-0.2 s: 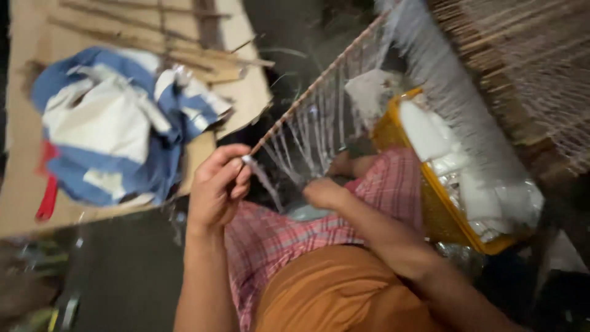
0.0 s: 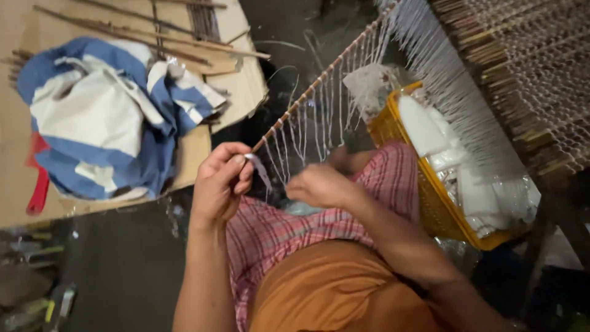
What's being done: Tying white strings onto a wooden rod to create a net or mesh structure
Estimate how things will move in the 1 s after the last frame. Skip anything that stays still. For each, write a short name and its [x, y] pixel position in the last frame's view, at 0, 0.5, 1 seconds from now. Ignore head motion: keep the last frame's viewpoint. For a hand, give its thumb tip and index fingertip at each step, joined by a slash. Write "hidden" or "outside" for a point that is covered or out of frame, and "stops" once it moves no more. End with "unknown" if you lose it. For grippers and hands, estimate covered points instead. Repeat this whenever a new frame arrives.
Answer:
wooden rod with white string loops: [324, 74] [338, 82] [350, 84]
small bundle of white strings: [260, 170] [278, 171] [295, 174]
left hand: [244, 158]/[247, 146] [266, 159]/[270, 150] [289, 164]/[290, 162]
right hand: [288, 194]/[291, 193] [281, 147]/[282, 152] [306, 139]/[303, 147]

